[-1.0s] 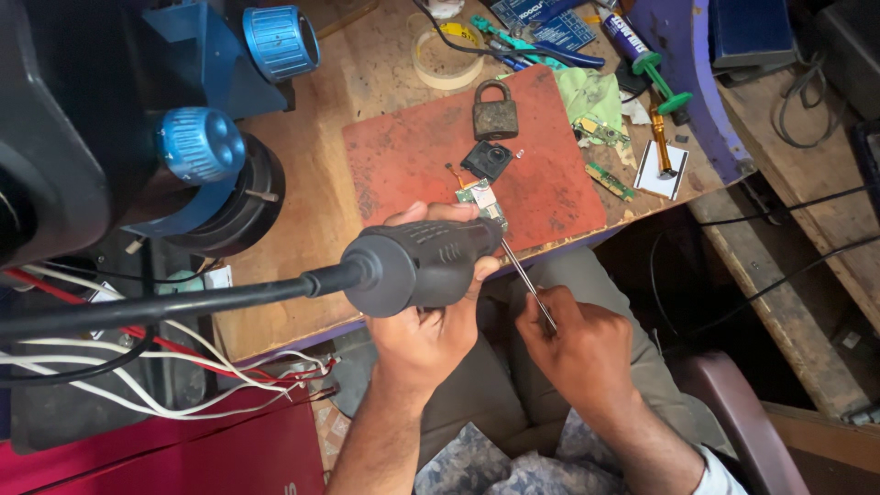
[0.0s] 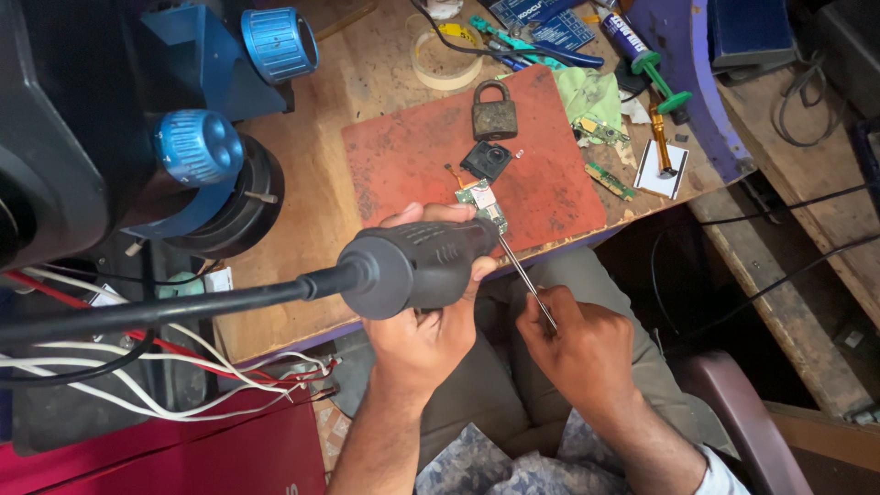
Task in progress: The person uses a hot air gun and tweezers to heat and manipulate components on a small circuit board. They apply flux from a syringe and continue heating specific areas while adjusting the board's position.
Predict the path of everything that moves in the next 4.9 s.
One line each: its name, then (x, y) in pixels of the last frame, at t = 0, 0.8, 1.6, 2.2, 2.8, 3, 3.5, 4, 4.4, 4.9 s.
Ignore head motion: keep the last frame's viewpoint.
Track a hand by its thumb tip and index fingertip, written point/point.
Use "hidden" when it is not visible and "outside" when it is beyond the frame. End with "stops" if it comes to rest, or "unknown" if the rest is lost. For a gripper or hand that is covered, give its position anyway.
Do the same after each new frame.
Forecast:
dark grey hot air gun: (414, 265) (416, 265) (402, 270) (395, 272) (395, 275) (388, 278) (389, 276) (389, 278) (389, 282) (402, 274)
metal tweezers: (527, 282) (529, 284) (529, 281) (529, 280) (531, 279) (547, 276) (588, 235) (559, 299) (548, 286) (550, 287)
left hand: (490, 258)/(417, 213) (491, 258)/(417, 211) (478, 259)/(402, 211) (474, 260)/(397, 211) (474, 260)/(394, 213) (474, 259)/(391, 218) (476, 261)/(390, 213) (475, 258)/(398, 217) (474, 260)/(396, 217) (482, 261)/(404, 210)
right hand: (528, 303)/(543, 308) (529, 302)/(543, 305) (528, 300)/(544, 305) (531, 300)/(547, 302) (533, 298)/(548, 296) (552, 297)/(564, 287) (575, 230)/(593, 223) (523, 265)/(536, 245) (517, 258)/(527, 240) (517, 260)/(528, 241)

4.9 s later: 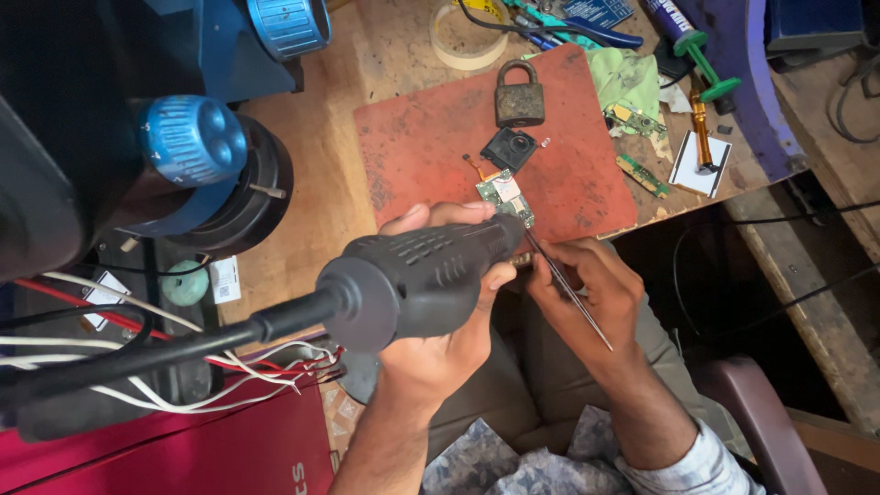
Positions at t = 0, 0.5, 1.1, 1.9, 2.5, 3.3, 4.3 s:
dark grey hot air gun: (417, 281) (426, 270) (429, 268) stops
left hand: (502, 267)/(420, 212) (507, 258)/(429, 211) (512, 260)/(434, 205) (516, 262)/(439, 212) stops

